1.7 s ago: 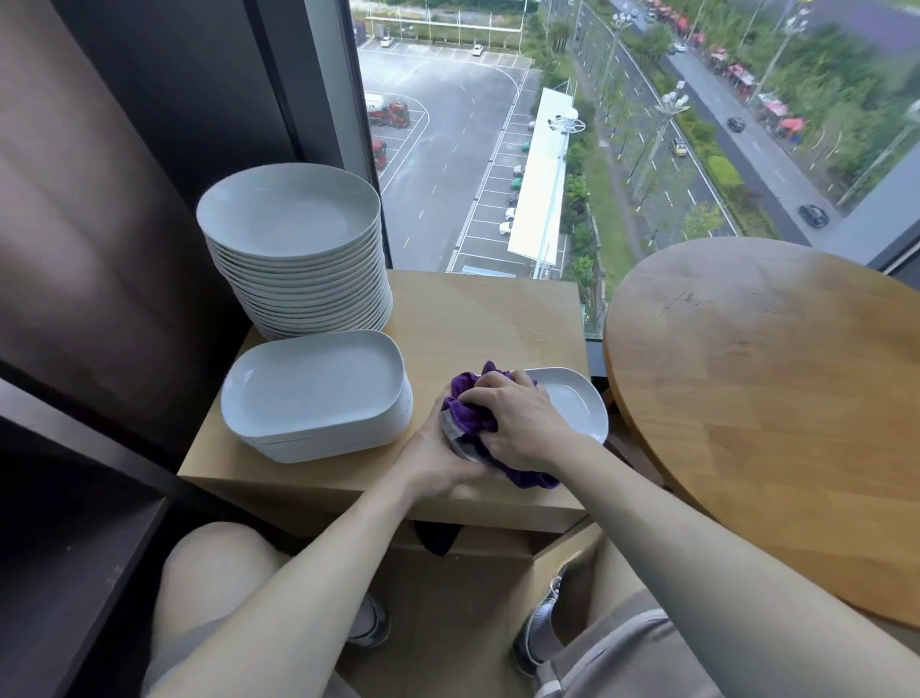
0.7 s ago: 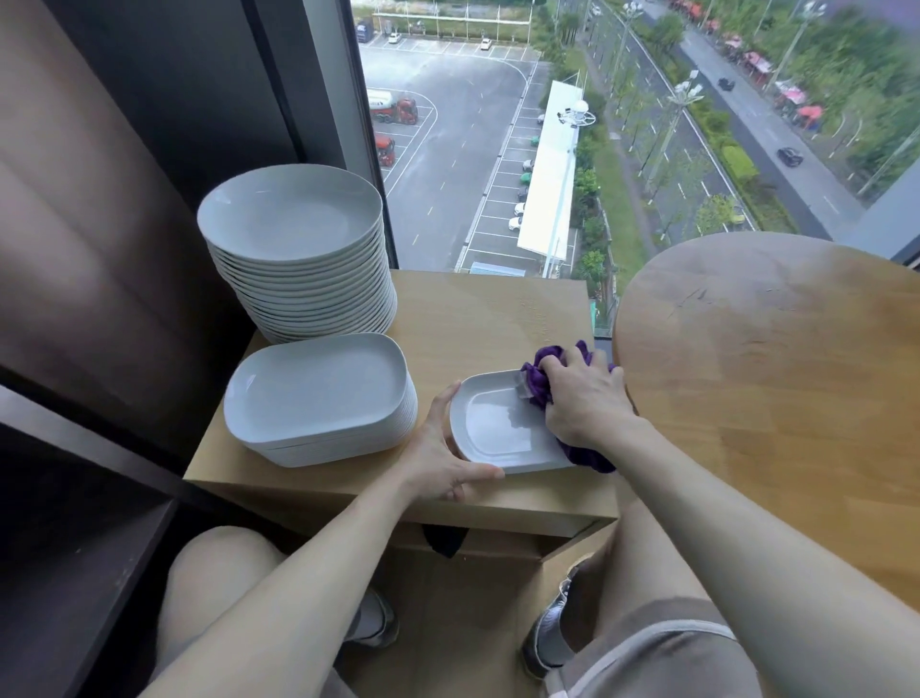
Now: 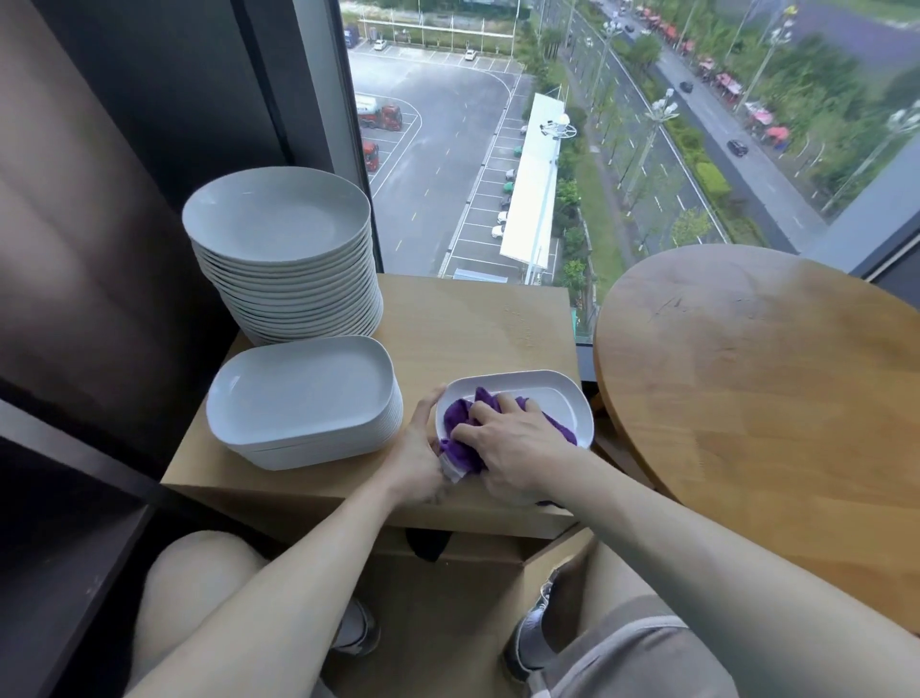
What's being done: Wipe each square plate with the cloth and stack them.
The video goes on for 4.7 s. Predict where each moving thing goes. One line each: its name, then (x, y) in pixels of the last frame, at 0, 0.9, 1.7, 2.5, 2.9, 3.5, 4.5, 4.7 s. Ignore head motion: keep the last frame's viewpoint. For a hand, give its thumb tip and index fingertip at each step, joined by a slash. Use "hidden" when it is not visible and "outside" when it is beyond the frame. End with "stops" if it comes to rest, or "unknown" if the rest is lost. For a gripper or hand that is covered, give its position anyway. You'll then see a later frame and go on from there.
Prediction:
purple cloth: (477, 429) (484, 398) (562, 405) (466, 416) (555, 457) (535, 397) (561, 413) (551, 398)
left hand: (468, 468)/(450, 385) (484, 479)/(456, 402) stops
right hand: (469, 464)/(460, 441) (446, 430)/(448, 399) (566, 417)/(557, 414) (452, 445)/(441, 423) (530, 440)/(536, 440) (492, 399)/(494, 384) (560, 410)/(558, 411) (544, 401)/(537, 389)

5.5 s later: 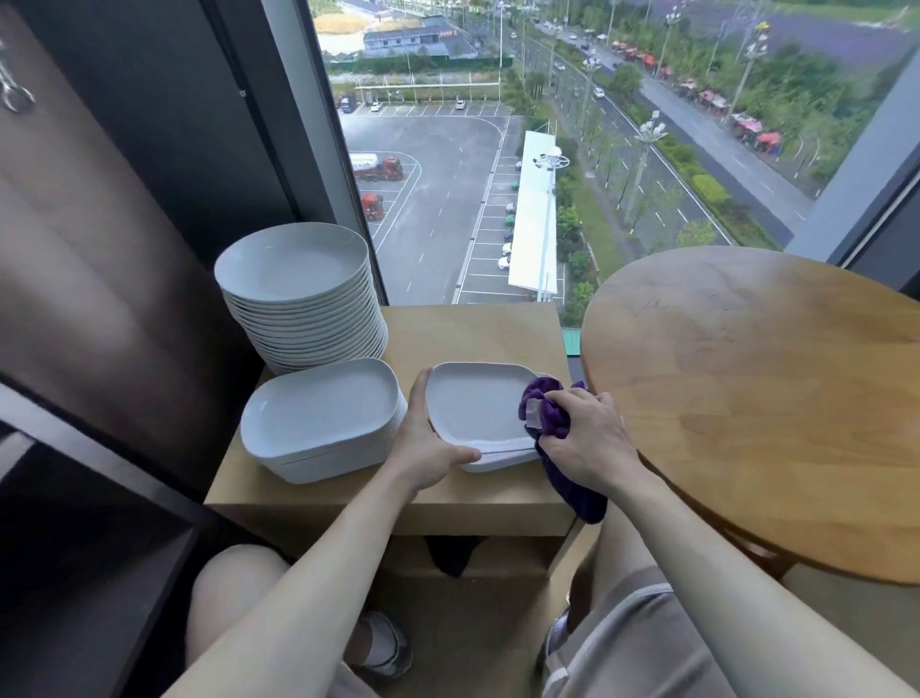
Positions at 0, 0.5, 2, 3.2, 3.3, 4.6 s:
purple cloth: (561, 439) (543, 431) (497, 469) (553, 430) (545, 430) (475, 440)
white rounded rectangular plate: (489, 406) (449, 381) (324, 401) (317, 404) stops
white rounded rectangular plate: (496, 461) (496, 461) (496, 461) (496, 461) (482, 414) (482, 412)
left hand: (479, 457)/(436, 371) (403, 431)/(387, 340) (260, 449)/(268, 423) (463, 464)/(432, 399) (462, 462)/(435, 398) (473, 466)/(447, 413)
right hand: (544, 431)/(541, 398) (532, 427)/(530, 401) (489, 468)/(480, 450) (538, 417)/(532, 402) (528, 416)/(528, 397) (452, 459)/(449, 444)

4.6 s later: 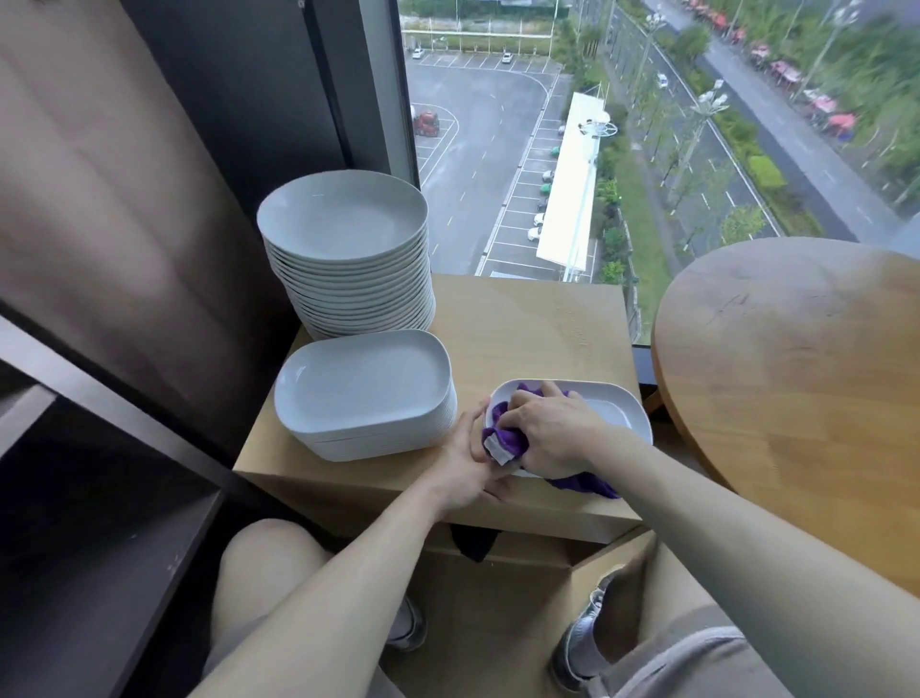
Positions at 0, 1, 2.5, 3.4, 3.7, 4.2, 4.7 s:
purple cloth: (529, 436) (526, 404) (524, 419) (562, 391) (512, 405) (569, 432) (584, 390)
left hand: (525, 465)/(497, 401) (530, 476)/(487, 383) (520, 472)/(488, 387) (530, 470)/(489, 385) (531, 472)/(497, 412) (533, 470)/(492, 384) (531, 469)/(490, 383)
right hand: (502, 454)/(498, 436) (504, 428)/(491, 400) (491, 449)/(499, 441) (564, 402)/(556, 366) (490, 424)/(489, 397) (576, 442)/(570, 433) (577, 395)/(567, 384)

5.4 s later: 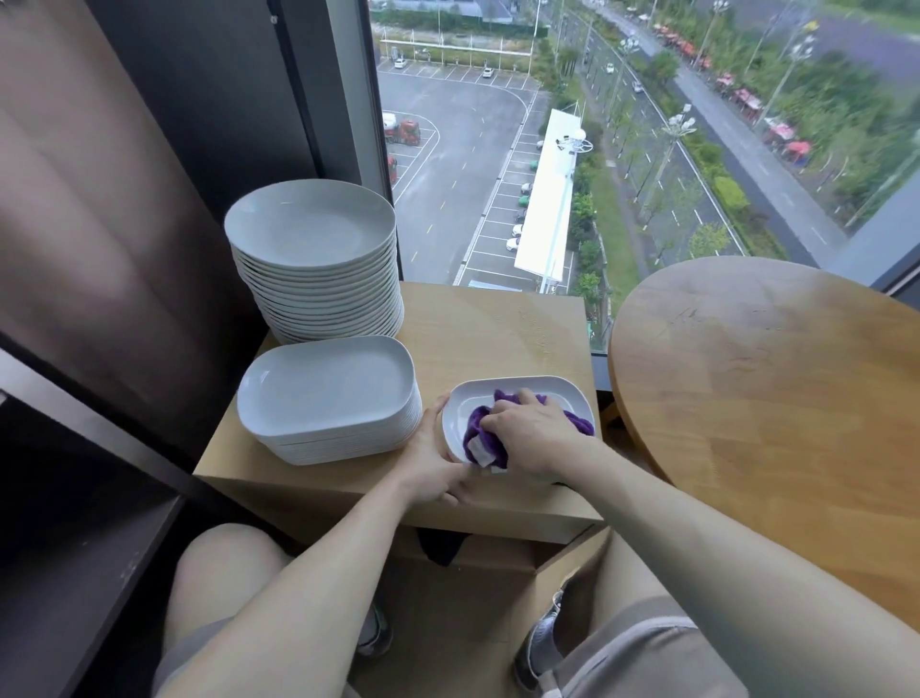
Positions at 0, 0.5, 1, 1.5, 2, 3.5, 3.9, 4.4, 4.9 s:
purple cloth: (503, 429) (555, 417) (555, 416) (554, 434) (556, 431) (515, 472) (527, 464) (575, 424) (561, 407)
white rounded rectangular plate: (517, 419) (516, 419) (516, 421) (509, 422) (513, 415) (325, 380) stops
white rounded rectangular plate: hidden hidden hidden hidden (513, 453) (513, 453) (513, 453) (513, 453) (515, 416)
left hand: (490, 474)/(453, 393) (492, 474)/(455, 391) (491, 475)/(462, 389) (491, 471)/(454, 383) (450, 424)/(462, 407) (241, 407)/(262, 402) (258, 384)/(227, 355) (487, 475)/(448, 403) (483, 475)/(455, 384)
right hand: (492, 459)/(488, 438) (557, 418)/(550, 409) (555, 413)/(548, 405) (546, 422)/(546, 413) (542, 415)/(545, 409) (512, 456)/(505, 454) (522, 448)/(516, 446) (561, 412)/(556, 404) (538, 414)/(547, 388)

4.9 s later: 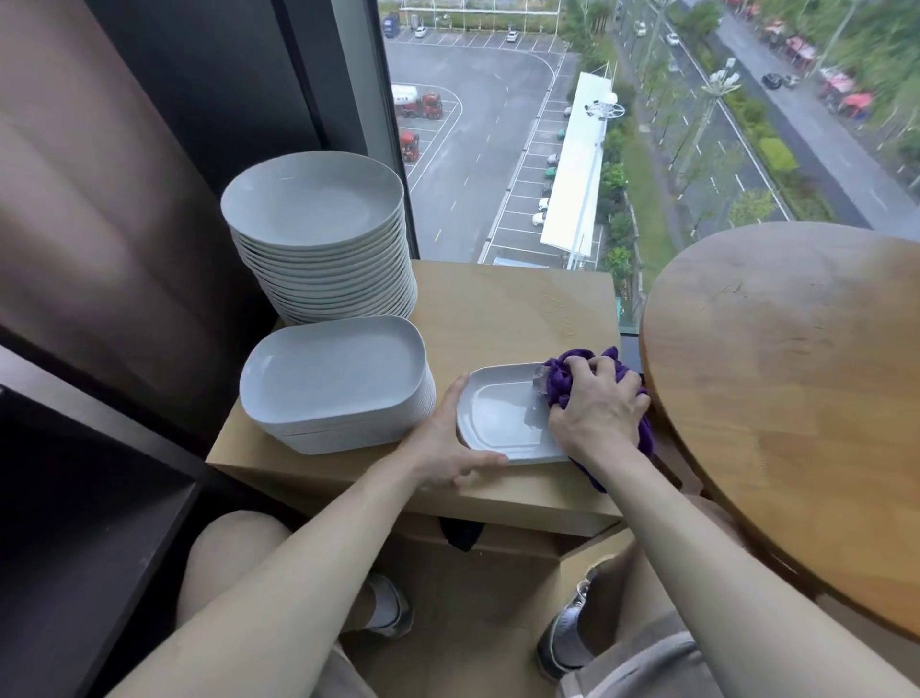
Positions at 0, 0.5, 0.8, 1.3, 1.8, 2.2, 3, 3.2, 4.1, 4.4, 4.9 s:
purple cloth: (586, 394) (512, 391) (515, 419) (582, 404) (509, 402) (560, 427) (529, 398) (518, 411) (509, 394) (512, 415) (614, 419)
white rounded rectangular plate: (532, 410) (540, 402) (532, 415) (517, 421) (521, 418) (516, 422) (531, 417) (530, 418) (524, 416) (530, 417) (530, 426)
left hand: (501, 467)/(471, 369) (491, 456)/(481, 385) (485, 457)/(473, 370) (502, 459)/(474, 370) (496, 455)/(476, 368) (508, 462)/(474, 369) (481, 457)/(474, 369) (491, 456)/(478, 370) (507, 462)/(482, 392) (506, 455)/(477, 370) (511, 467)/(482, 373)
right hand: (561, 401)/(571, 374) (477, 417)/(469, 396) (506, 443)/(490, 433) (577, 404)/(573, 399) (480, 431)/(474, 415) (559, 439)/(556, 438) (474, 428)/(480, 396) (494, 444)/(493, 424) (473, 408)/(475, 398) (491, 447)/(490, 439) (588, 417)/(597, 426)

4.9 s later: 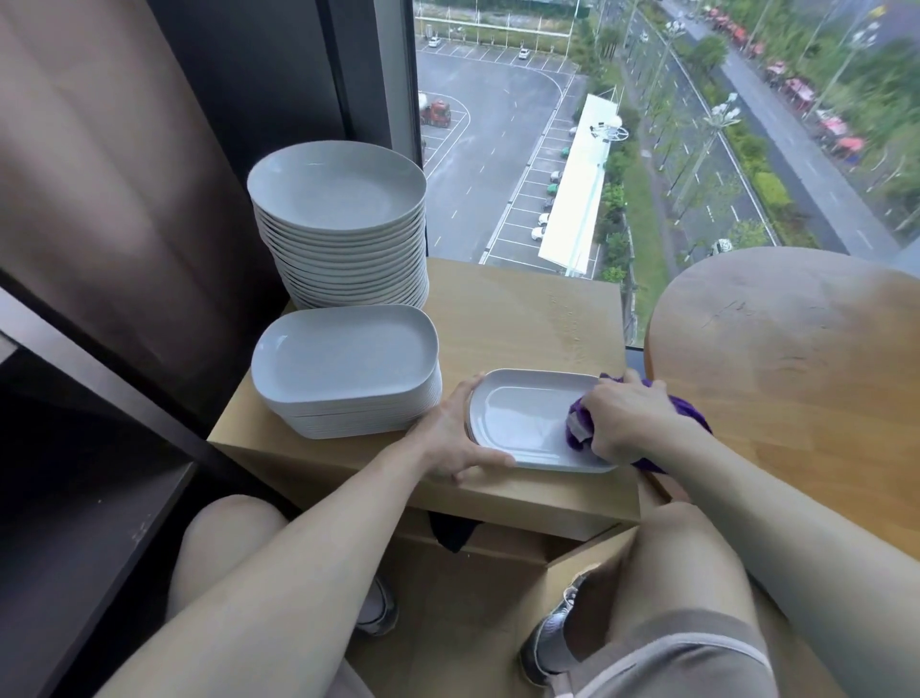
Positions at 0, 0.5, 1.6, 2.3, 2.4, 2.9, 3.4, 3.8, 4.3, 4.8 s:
purple cloth: (618, 423) (538, 390) (591, 447) (591, 434) (596, 430) (552, 447) (535, 462) (545, 477) (562, 474) (617, 436)
white rounded rectangular plate: (546, 417) (551, 411) (551, 418) (553, 410) (550, 406) (445, 333) (333, 335) (337, 344) (345, 354) (345, 354)
left hand: (513, 465)/(488, 371) (514, 461)/(485, 374) (523, 470)/(486, 375) (494, 407)/(495, 359) (489, 398)/(493, 351) (352, 337)/(369, 284) (249, 352)/(266, 311) (252, 354)/(275, 336) (299, 327)/(310, 305) (520, 483)/(472, 387)
right hand: (593, 420)/(601, 430) (472, 398)/(485, 387) (580, 433)/(575, 415) (588, 433)/(578, 413) (594, 427)/(586, 412) (557, 451)/(529, 420) (541, 462)/(515, 435) (562, 478)/(528, 457) (573, 479)/(545, 452) (613, 422)/(611, 414)

